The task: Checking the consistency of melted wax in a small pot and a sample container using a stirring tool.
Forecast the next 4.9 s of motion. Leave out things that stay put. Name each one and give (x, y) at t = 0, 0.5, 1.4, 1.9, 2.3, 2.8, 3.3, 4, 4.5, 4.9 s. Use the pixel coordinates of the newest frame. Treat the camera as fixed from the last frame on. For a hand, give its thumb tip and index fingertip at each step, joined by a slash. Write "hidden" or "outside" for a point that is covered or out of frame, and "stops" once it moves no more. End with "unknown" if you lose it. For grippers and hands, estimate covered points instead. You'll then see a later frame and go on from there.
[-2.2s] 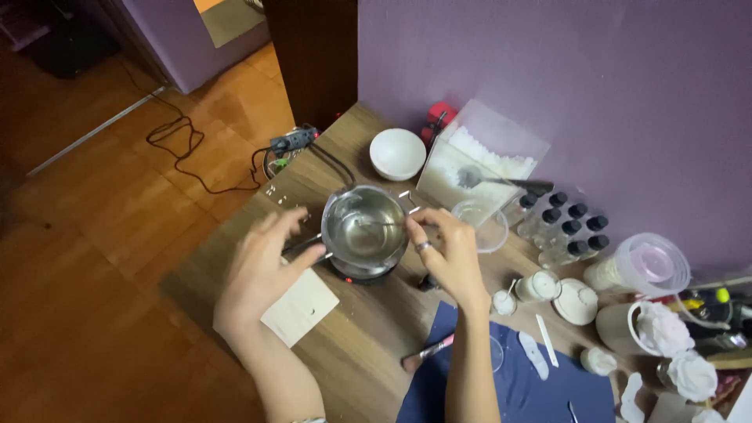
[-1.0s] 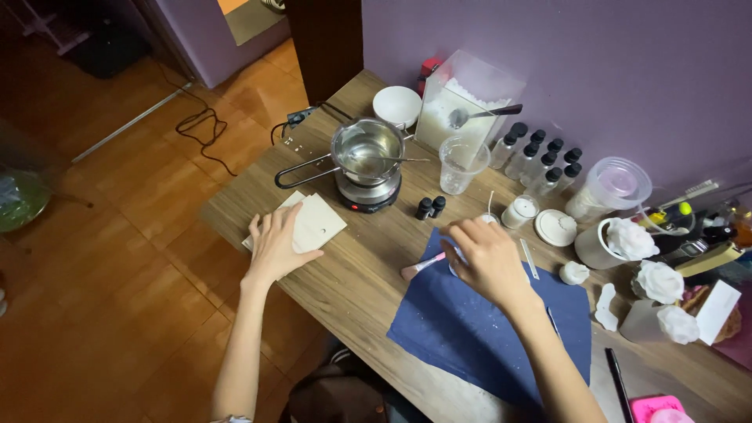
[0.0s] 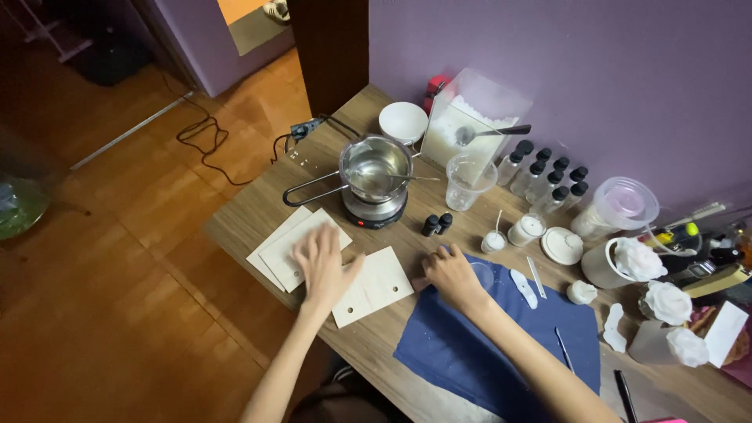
small steel melting pot with black handle: (376, 167) (376, 167) (376, 167) (376, 167) (376, 167) (366, 169) (354, 173) (372, 192) (387, 252) (391, 270)
left hand: (364, 259)/(337, 230) (378, 232)/(336, 201) (377, 232)/(336, 196) (336, 224)/(310, 199) (286, 194)/(309, 187) (290, 185)/(301, 180) (269, 161)/(281, 170) (274, 202)/(305, 192) (283, 265)/(317, 257) (295, 288)/(325, 275)
right hand: (429, 278)/(430, 268) (437, 298)/(431, 287) (473, 301)/(475, 264) (472, 298)/(481, 265) (466, 293)/(476, 261) (455, 300)/(477, 256) (465, 288)/(472, 286) (426, 278)/(444, 233) (435, 278)/(430, 271) (462, 255)/(457, 266)

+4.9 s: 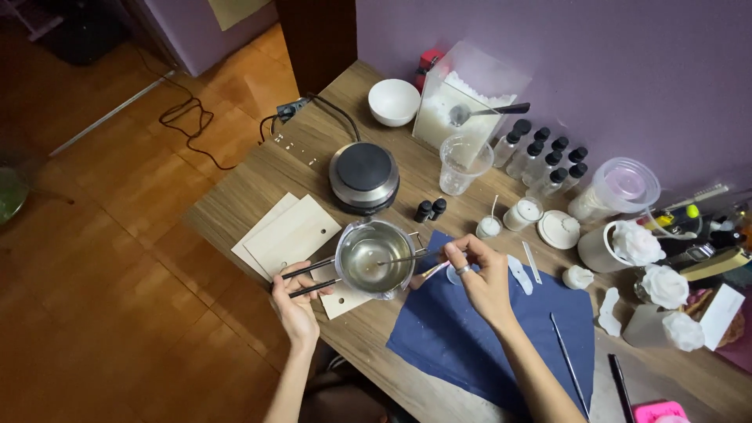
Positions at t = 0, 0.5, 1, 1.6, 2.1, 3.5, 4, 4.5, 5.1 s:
thin metal stirring tool: (403, 260) (406, 248) (395, 251) (391, 258) (383, 255) (408, 249) (406, 248) (421, 240) (431, 241)
left hand: (273, 278)/(306, 264) (274, 280)/(308, 265) (293, 277)/(307, 264) (302, 275)/(315, 267) (316, 276)/(317, 268) stops
right hand: (446, 242)/(441, 254) (426, 247)/(427, 254) (416, 262)/(411, 259) (415, 271)/(411, 266) (393, 266)/(392, 264) (381, 254)/(393, 263) (379, 252)/(384, 260) (404, 237)/(406, 245) (412, 232)/(417, 242)

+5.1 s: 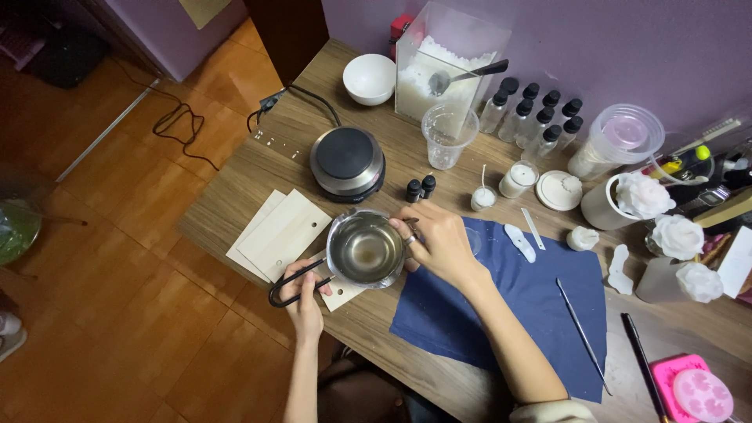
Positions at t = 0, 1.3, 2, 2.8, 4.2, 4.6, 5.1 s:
thin metal stirring tool: (398, 231) (382, 241) (382, 238) (384, 245) (387, 252) (381, 238) (380, 240)
right hand: (393, 219)/(401, 228) (372, 245)/(380, 251) (382, 242)/(390, 244) (383, 251)/(389, 253) (379, 240)/(392, 248) stops

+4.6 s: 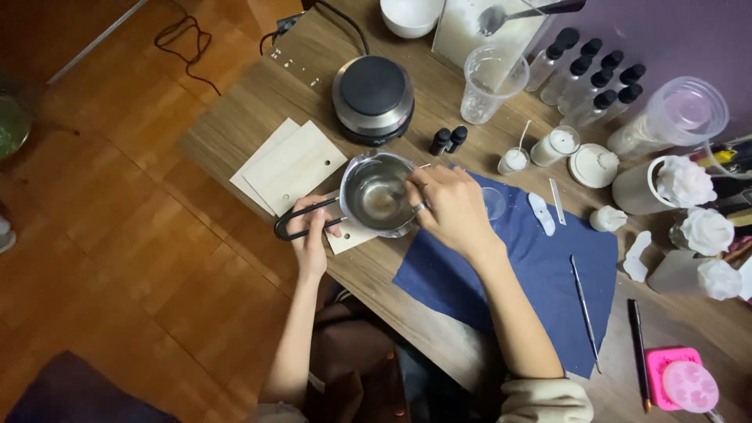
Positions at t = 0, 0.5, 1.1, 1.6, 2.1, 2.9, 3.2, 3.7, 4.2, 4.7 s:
thin metal stirring tool: (408, 184) (406, 186) (407, 186) (413, 191) (413, 190) (393, 183) (405, 179) (406, 179) (403, 186) (391, 187)
right hand: (404, 187)/(416, 193) (403, 189)/(416, 195) (407, 187)/(413, 190) (410, 189)/(419, 194) (409, 191)/(418, 197) (400, 187)/(396, 187) (410, 184)/(406, 184) (412, 184)/(407, 184) (413, 187)/(405, 188) (405, 189)/(400, 190)

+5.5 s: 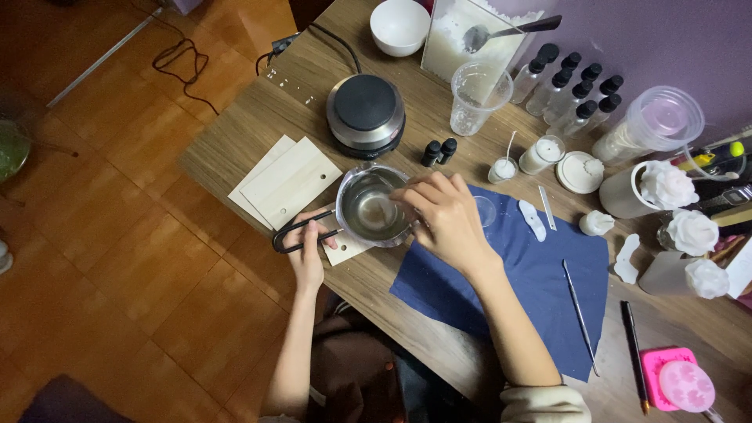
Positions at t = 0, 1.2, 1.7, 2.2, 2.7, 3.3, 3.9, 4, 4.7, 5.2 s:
thin metal stirring tool: (389, 200) (409, 200) (411, 200) (410, 201) (410, 201) (409, 202) (409, 202) (408, 201) (416, 196) (424, 198)
left hand: (311, 220)/(326, 215) (353, 176)/(347, 178) (361, 170)/(353, 179) (365, 172)/(357, 180) (365, 174)/(359, 177) (356, 174)/(351, 182) (358, 175)/(355, 181) (358, 176)/(355, 179) (347, 179)/(344, 183) (345, 213)/(333, 182)
right hand: (410, 206)/(400, 205) (412, 208)/(416, 207) (413, 206)/(417, 205) (412, 206)/(414, 205) (411, 207)/(414, 208) (410, 208)/(415, 211) (409, 208)/(414, 211) (409, 208)/(414, 211) (409, 199)/(413, 200) (413, 200)/(418, 205)

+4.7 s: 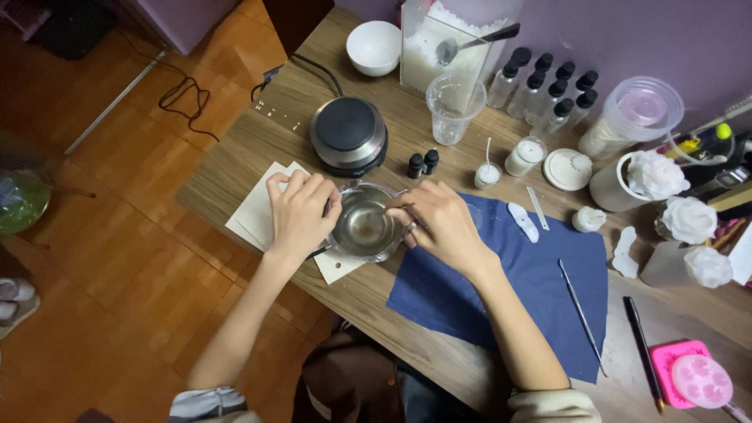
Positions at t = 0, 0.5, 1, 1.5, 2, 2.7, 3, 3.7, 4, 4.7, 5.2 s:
thin metal stirring tool: (396, 208) (404, 209) (416, 202) (387, 186) (409, 173) (405, 174) (399, 172) (394, 172) (398, 171) (394, 172) (399, 178)
left hand: (335, 197)/(331, 201) (334, 230)/(321, 201) (330, 260)/(313, 226) (320, 260)/(306, 229) (332, 253)/(318, 225) stops
right hand: (389, 212)/(394, 212) (393, 212)/(400, 217) (409, 202)/(406, 203) (390, 169)/(388, 193) (367, 183)/(377, 188) (378, 181)/(380, 188) (371, 182)/(375, 189) (367, 184)/(374, 192) (371, 181)/(377, 190) (367, 184)/(374, 192) (367, 186)/(376, 195)

